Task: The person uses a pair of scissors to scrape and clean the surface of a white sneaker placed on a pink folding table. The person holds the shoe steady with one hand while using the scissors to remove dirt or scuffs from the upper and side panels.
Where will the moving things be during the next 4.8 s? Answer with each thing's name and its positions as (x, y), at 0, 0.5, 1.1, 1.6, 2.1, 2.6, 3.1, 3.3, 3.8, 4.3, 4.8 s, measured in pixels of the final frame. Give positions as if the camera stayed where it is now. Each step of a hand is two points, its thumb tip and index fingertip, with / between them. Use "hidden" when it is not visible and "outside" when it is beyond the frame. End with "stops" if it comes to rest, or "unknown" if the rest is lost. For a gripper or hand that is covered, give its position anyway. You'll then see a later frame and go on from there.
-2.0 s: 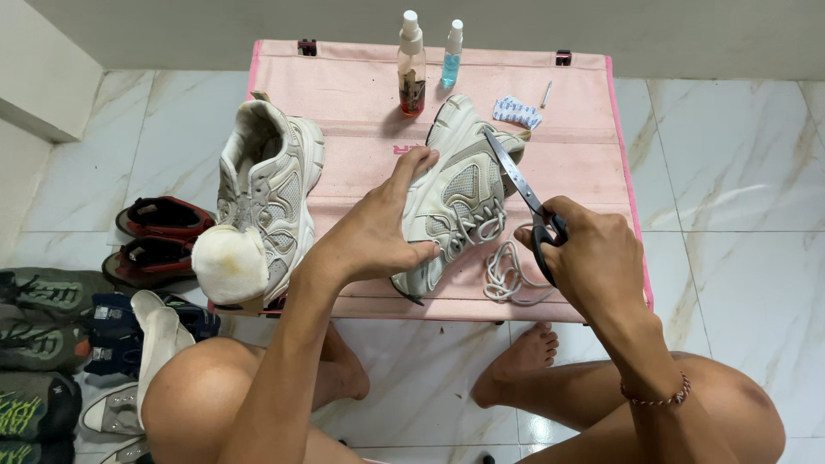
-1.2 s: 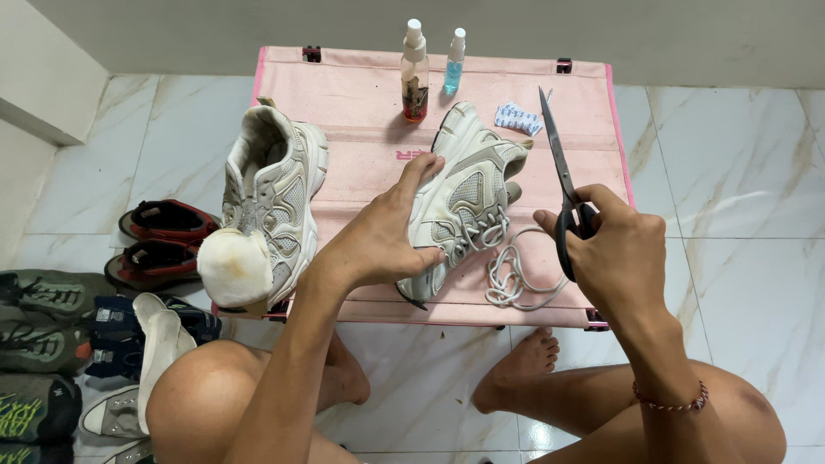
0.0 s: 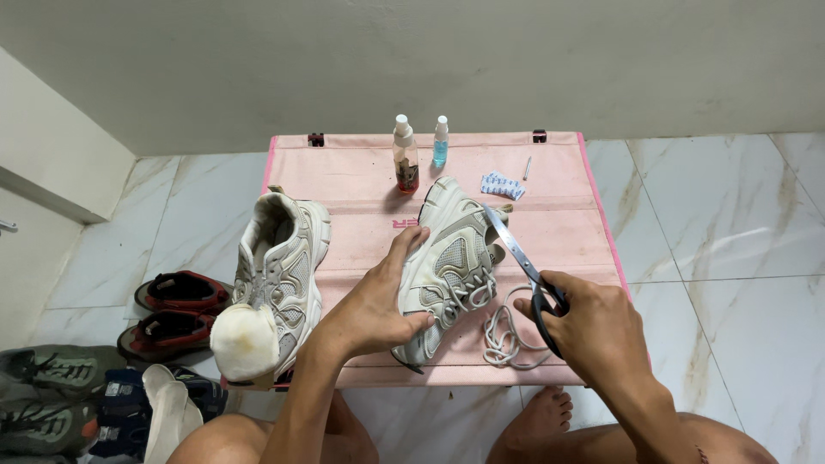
black-handled scissors: (528, 272) (534, 263) (552, 260) (523, 268) (517, 272) stops
white sneaker with laces: (447, 273) (450, 273) (448, 274) (446, 270) (429, 263) stops
left hand: (427, 321)/(421, 229) (431, 321)/(422, 229) (432, 323)/(422, 226) (424, 318)/(414, 224) (410, 304)/(436, 231) (405, 303)/(439, 234) (405, 306)/(439, 237) (397, 306)/(437, 237) (396, 310)/(440, 235) (396, 310)/(433, 237) (399, 309)/(440, 240)
right hand: (519, 302)/(536, 298) (512, 290)/(547, 307) (529, 295)/(553, 273) (513, 302)/(529, 277) (504, 305)/(528, 284) (504, 309)/(526, 286) (503, 310)/(524, 289) (504, 310)/(529, 299) stops

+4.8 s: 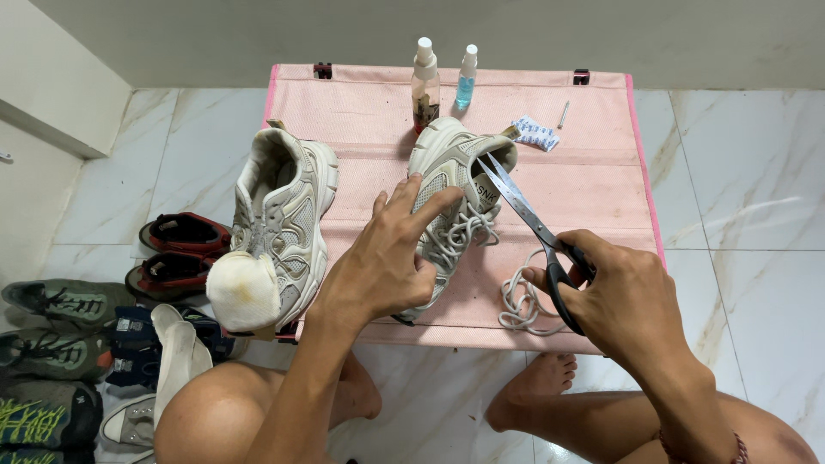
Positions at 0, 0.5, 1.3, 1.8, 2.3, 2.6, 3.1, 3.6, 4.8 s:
black-handled scissors: (543, 233) (543, 233) (558, 232) (568, 233) (576, 225) (566, 222) (557, 230) (547, 228) (548, 225)
left hand: (412, 264)/(464, 190) (413, 266)/(474, 192) (423, 255)/(453, 177) (429, 255)/(447, 171) (431, 255)/(449, 174) (431, 255)/(450, 174) (431, 254)/(450, 174) (436, 257)/(453, 171) (428, 253)/(436, 162)
right hand: (530, 274)/(555, 260) (531, 274)/(557, 261) (562, 271)/(574, 244) (614, 265)/(587, 229) (625, 255)/(588, 223) (622, 255)/(581, 222) (602, 257)/(571, 236) (597, 246)/(561, 233) (565, 256)/(563, 228)

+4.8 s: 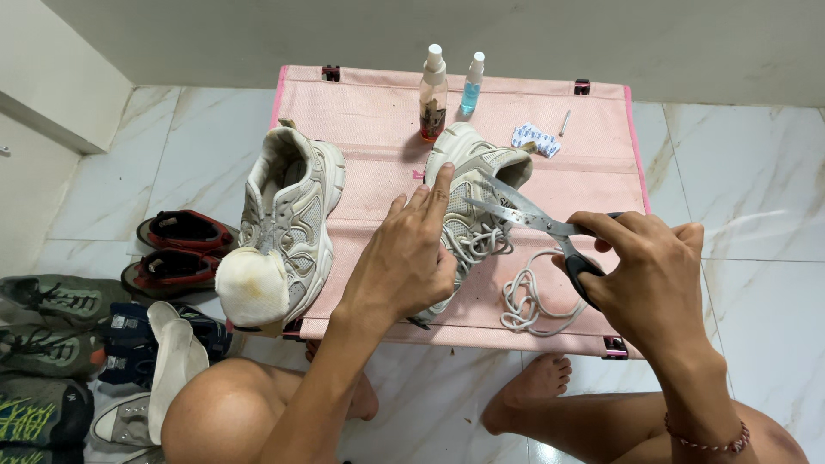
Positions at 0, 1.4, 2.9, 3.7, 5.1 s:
left hand: (435, 253)/(446, 164) (435, 254)/(446, 164) (470, 227)/(477, 218) (465, 230)/(463, 187) (465, 230)/(466, 181)
right hand: (567, 258)/(566, 232) (606, 242)/(573, 242) (591, 255)/(581, 238) (592, 242)/(577, 238) (641, 243)/(585, 239)

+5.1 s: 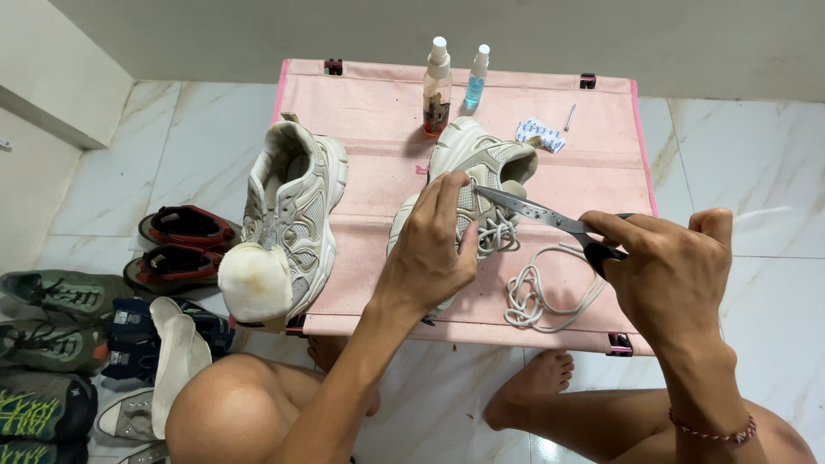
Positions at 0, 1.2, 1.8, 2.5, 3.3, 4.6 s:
black-handled scissors: (566, 226) (570, 228) (566, 228) (584, 214) (586, 227) (544, 226)
left hand: (470, 224)/(472, 174) (472, 225)/(476, 175) (472, 225)/(474, 174) (484, 202)/(495, 175) (476, 190)/(474, 193) (484, 194)/(486, 188)
right hand: (648, 238)/(591, 234) (642, 234)/(595, 240) (640, 236)/(592, 237) (584, 248)/(605, 227) (619, 245)/(607, 229) (596, 242)/(564, 239)

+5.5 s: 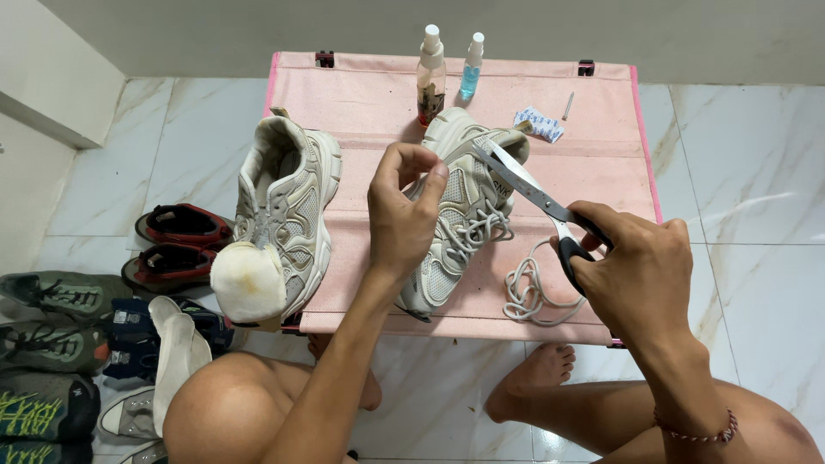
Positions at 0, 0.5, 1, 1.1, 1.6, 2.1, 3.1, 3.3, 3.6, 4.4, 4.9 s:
black-handled scissors: (553, 210) (546, 222) (558, 211) (560, 209) (548, 222) (566, 215) (572, 220) (572, 217) (569, 219) (564, 216) (557, 218)
white sneaker with laces: (462, 214) (464, 214) (463, 214) (461, 214) (465, 214) (491, 221) (496, 222) (496, 222) (495, 222) (473, 215) (455, 211)
left hand: (440, 165)/(433, 163) (428, 201)/(456, 182) (432, 203)/(444, 178) (430, 203)/(442, 178) (441, 203)/(440, 167) (479, 221)/(462, 191) (476, 223)/(494, 200) (476, 224)/(497, 190) (476, 223)/(494, 195) (441, 213)/(465, 161) (426, 224)/(478, 175)
right hand: (581, 248)/(569, 220) (577, 258)/(562, 233) (584, 246)/(579, 220) (577, 244)/(581, 223) (563, 254)/(565, 234) (570, 246)/(583, 224) (588, 255)/(583, 239) (578, 256)/(587, 237) (586, 255)/(582, 237) (572, 254)/(583, 230) (565, 252)/(573, 229)

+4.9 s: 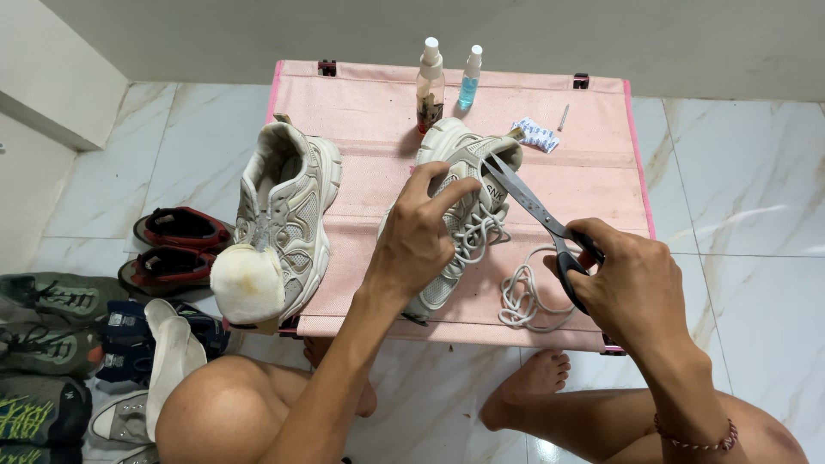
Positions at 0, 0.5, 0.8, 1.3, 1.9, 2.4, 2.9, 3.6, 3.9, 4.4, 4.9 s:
black-handled scissors: (550, 226) (548, 225) (550, 225) (539, 233) (539, 234) (584, 226) (556, 249) stops
white sneaker with laces: (451, 218) (450, 219) (451, 218) (454, 218) (455, 217) (453, 217) (446, 218) (450, 216) (458, 223) (465, 239) (471, 241)
left hand: (423, 230)/(474, 183) (421, 235)/(474, 173) (422, 234)/(469, 199) (418, 216)/(447, 174) (417, 214)/(441, 170) (422, 215)/(452, 175) (419, 213)/(461, 174) (414, 207)/(454, 171) (420, 208)/(458, 171) (473, 197)/(471, 196) (464, 194)/(463, 188)
right hand: (559, 259)/(566, 237) (559, 259)/(566, 236) (560, 261)/(567, 235) (558, 266)/(560, 240) (590, 276)/(561, 242) (580, 266)/(592, 253) (566, 267)/(578, 237) (484, 181)/(470, 191) (486, 188)/(476, 201) (505, 182)/(494, 177) (522, 190)/(514, 186)

